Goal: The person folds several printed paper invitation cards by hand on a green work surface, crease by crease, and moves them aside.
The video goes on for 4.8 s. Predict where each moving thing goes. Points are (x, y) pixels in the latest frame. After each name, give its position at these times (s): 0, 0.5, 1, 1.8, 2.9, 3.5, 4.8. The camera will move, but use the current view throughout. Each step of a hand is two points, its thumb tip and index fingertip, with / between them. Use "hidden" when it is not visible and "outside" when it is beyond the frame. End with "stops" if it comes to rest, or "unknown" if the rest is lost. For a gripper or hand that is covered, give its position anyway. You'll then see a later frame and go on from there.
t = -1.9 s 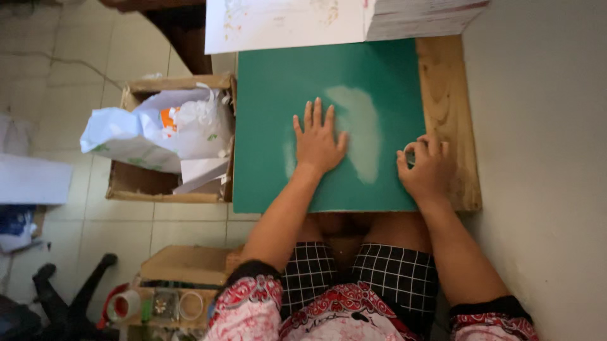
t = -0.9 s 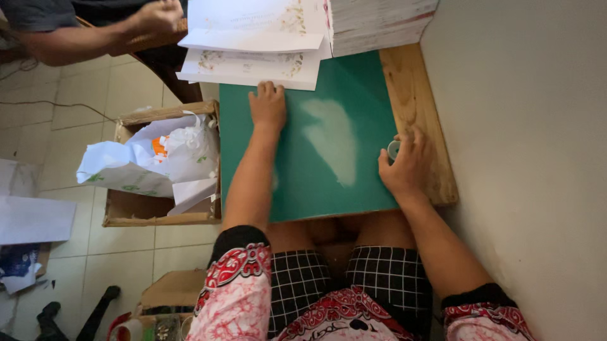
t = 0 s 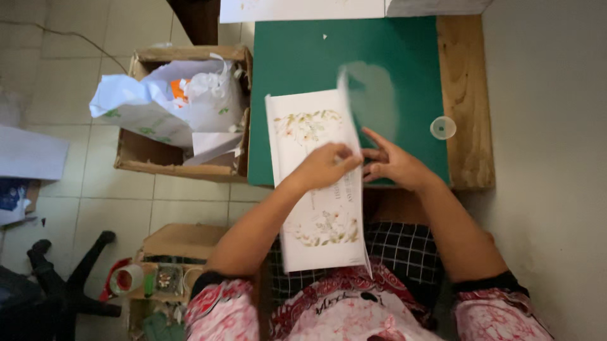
white floral-printed folded paper: (321, 178) (313, 184) (319, 205) (318, 186) (327, 192) (328, 192) (346, 192)
left hand: (360, 160)/(357, 156) (345, 165)/(345, 162) (329, 155)/(323, 120) (330, 167)/(342, 128) (357, 146)/(353, 142) (317, 185)/(310, 163) (318, 197)/(324, 178)
right hand: (369, 167)/(362, 130) (351, 177)/(362, 121) (345, 273)/(346, 268) (357, 175)/(349, 171) (359, 168)/(355, 141) (384, 200)/(399, 167) (319, 165)/(324, 141)

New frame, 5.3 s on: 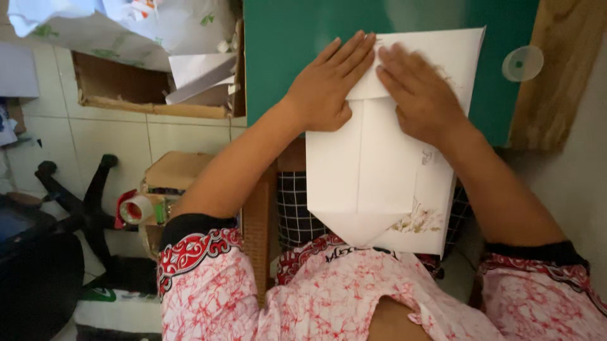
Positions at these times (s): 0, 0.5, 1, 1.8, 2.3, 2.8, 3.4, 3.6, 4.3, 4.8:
white floral-printed folded paper: (391, 142) (389, 142) (381, 150) (387, 144) (372, 86) (371, 78) (359, 53) (362, 50) (370, 38) (371, 53)
left hand: (342, 100)/(372, 47) (352, 100)/(362, 52) (371, 82)/(362, 78) (346, 116)/(325, 82) (352, 100)/(289, 55) (349, 103)/(292, 59) (344, 71)/(281, 40) (341, 77)/(276, 45) (312, 100)/(288, 108) (311, 106)/(293, 107)
right hand: (406, 91)/(385, 67) (394, 90)/(376, 75) (401, 140)/(397, 98) (456, 117)/(460, 82) (451, 116)/(454, 102) unknown

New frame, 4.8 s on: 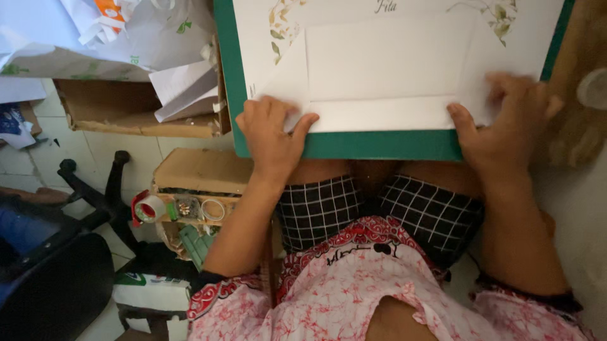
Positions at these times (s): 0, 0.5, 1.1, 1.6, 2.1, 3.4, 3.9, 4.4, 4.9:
white floral-printed folded paper: (387, 47) (400, 66) (382, 60) (381, 126) (382, 134) (390, 128) (437, 114) (445, 55) (444, 57)
left hand: (317, 117)/(296, 120) (384, 109)/(316, 78) (315, 122)/(281, 74) (311, 125)/(285, 97) (312, 123)/(287, 133) (294, 106)/(225, 73) (360, 110)/(368, 83) (387, 67)/(387, 1) (392, 76)/(387, 6)
right hand: (458, 114)/(472, 118) (411, 105)/(481, 78) (517, 113)/(546, 82) (470, 127)/(463, 123) (463, 119)/(479, 120) (510, 104)/(558, 62) (606, 53)/(600, 57) (407, 143)/(404, 125) (417, 39)/(428, 2)

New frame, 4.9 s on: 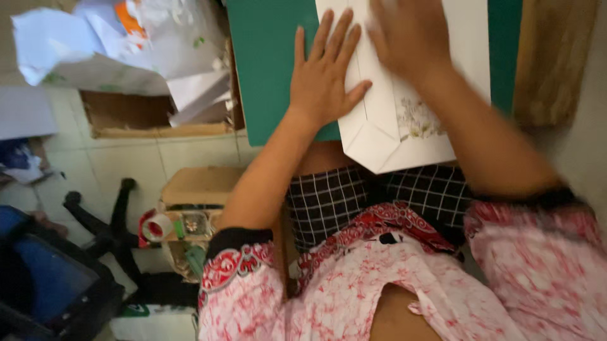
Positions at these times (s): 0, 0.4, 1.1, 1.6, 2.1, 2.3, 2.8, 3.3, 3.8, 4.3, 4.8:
white floral-printed folded paper: (408, 62) (407, 61) (416, 95) (418, 43) (417, 30) (428, 30) (392, 92) (365, 124) (359, 130) (349, 131) (330, 128)
small round clear plastic cap: hidden hidden hidden outside outside outside (522, 24) outside stops
left hand: (366, 81)/(354, 23) (363, 112)/(321, 46) (351, 145)/(305, 77) (359, 134)/(341, 93) (355, 131)/(337, 92) (328, 89)/(319, 62) (377, 29)/outside (362, 65)/(343, 1) (370, 70)/(345, 3) (358, 54)/(345, 14) (351, 37)/(357, 14)
right hand: (384, 50)/(388, 20) (388, 140)/(381, 123) (346, 47)/(337, 29) (343, 20)/(336, 1) outside (345, 76)/(342, 53) (499, 56)/(513, 34) (353, 28)/outside (357, 83)/(356, 26) (408, 123)/(415, 74) (559, 21)/(563, 3)

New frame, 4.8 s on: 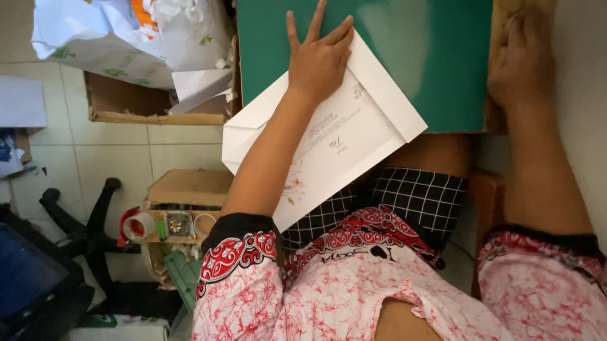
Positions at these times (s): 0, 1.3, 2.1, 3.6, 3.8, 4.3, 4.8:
white floral-printed folded paper: (321, 131) (317, 128) (378, 87) (375, 122) (372, 122) (368, 107) (320, 47)
small round clear plastic cap: (517, 21) (386, 96) (497, 61) (497, 61) (497, 61) (497, 61) (472, 51)
left hand: (344, 51)/(350, 32) (351, 51)/(371, 33) (357, 173)/(345, 169) (368, 101)/(363, 40) (366, 102)/(351, 52) (363, 89)/(318, 78) (383, 73)/(381, 38)
right hand: (513, 50)/(516, 37) (373, 112)/(372, 106) (401, 65)/(420, 37) (366, 70)/(370, 25) (373, 66)/(372, 30) (389, 68)/(407, 26) (466, 66)/(469, 57)

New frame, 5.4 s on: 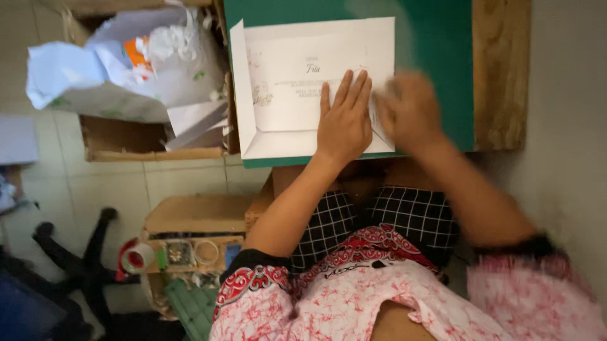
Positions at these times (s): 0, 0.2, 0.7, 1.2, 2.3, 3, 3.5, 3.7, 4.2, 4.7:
white floral-printed folded paper: (315, 88) (320, 90) (315, 88) (333, 66) hidden hidden hidden hidden hidden hidden
small round clear plastic cap: (389, 95) (393, 107) (405, 137) (454, 67) (457, 57) (467, 61) (467, 61) (467, 61) (462, 59) (394, 115)
left hand: (364, 113)/(365, 78) (368, 112)/(363, 74) (373, 112)/(374, 78) (392, 37)/(410, 14) outside outside outside outside (370, 95)/(368, 94) (378, 117)/(387, 97)
right hand: (378, 103)/(380, 97) (363, 95)/(364, 76) (390, 145)/(393, 140) (447, 73)/(450, 65) (453, 70)/(452, 57) (464, 69)/(465, 57) (462, 71)/(462, 61) (458, 72)/(460, 59) (450, 72)/(458, 56) (395, 127)/(400, 113)

